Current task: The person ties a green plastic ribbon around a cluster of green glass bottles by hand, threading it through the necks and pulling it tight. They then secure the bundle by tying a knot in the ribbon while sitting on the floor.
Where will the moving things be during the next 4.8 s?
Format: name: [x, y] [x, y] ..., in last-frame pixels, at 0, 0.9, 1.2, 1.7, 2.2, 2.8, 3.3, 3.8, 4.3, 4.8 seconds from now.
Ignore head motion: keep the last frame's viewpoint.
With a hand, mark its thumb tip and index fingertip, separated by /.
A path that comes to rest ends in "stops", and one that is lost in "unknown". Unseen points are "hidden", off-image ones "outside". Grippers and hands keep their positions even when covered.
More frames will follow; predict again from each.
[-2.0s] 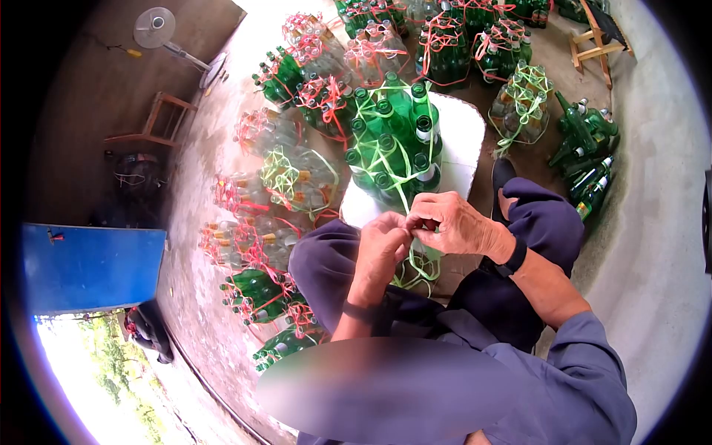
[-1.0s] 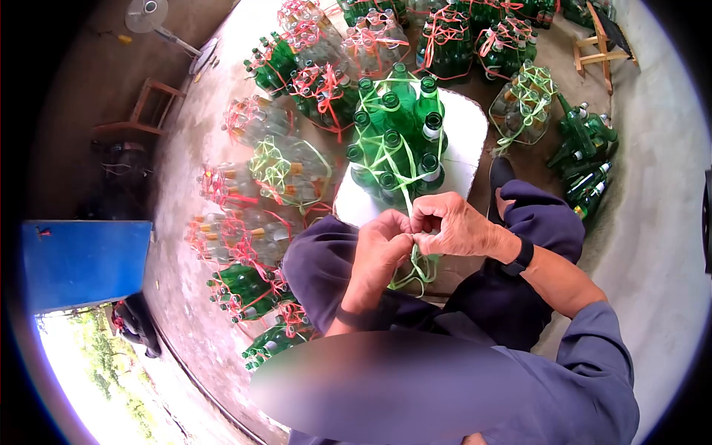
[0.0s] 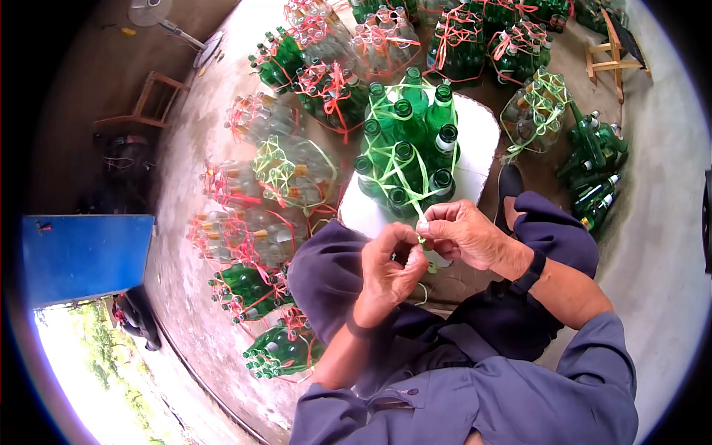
left hand: [418, 247]/[416, 241] [412, 241]/[407, 236] [414, 242]/[408, 240] [417, 242]/[415, 239] [409, 236]/[405, 233] [414, 238]/[411, 235] [414, 231]/[411, 228] [415, 228]/[411, 223] [417, 229]/[415, 229] [424, 234]/[422, 230]
right hand: [422, 225]/[430, 235] [420, 235]/[427, 241] [421, 237]/[431, 242] [424, 240]/[441, 238] [420, 236]/[432, 238] [424, 233]/[437, 235] [425, 232]/[437, 233] [423, 225]/[429, 238] [429, 231]/[446, 236] [434, 230]/[448, 230]

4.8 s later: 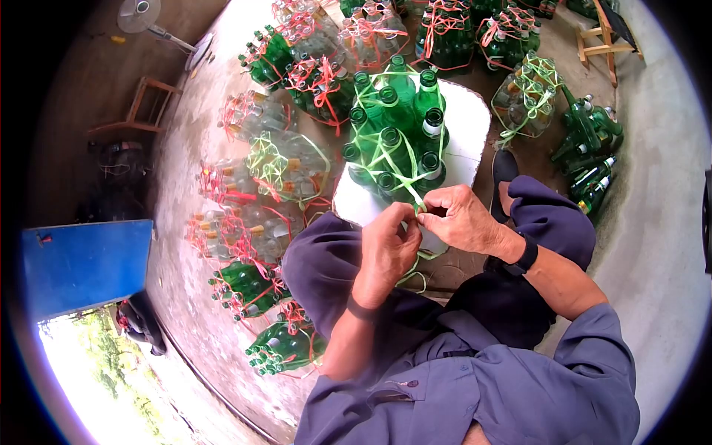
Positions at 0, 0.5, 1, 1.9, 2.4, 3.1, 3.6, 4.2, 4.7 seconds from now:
right hand: [424, 214]/[438, 213] [432, 215]/[445, 214] [430, 225]/[450, 217] [425, 216]/[438, 226] [424, 216]/[436, 223] [423, 219]/[437, 228] [424, 218]/[450, 217] [427, 216]/[447, 211] [429, 221]/[445, 217]

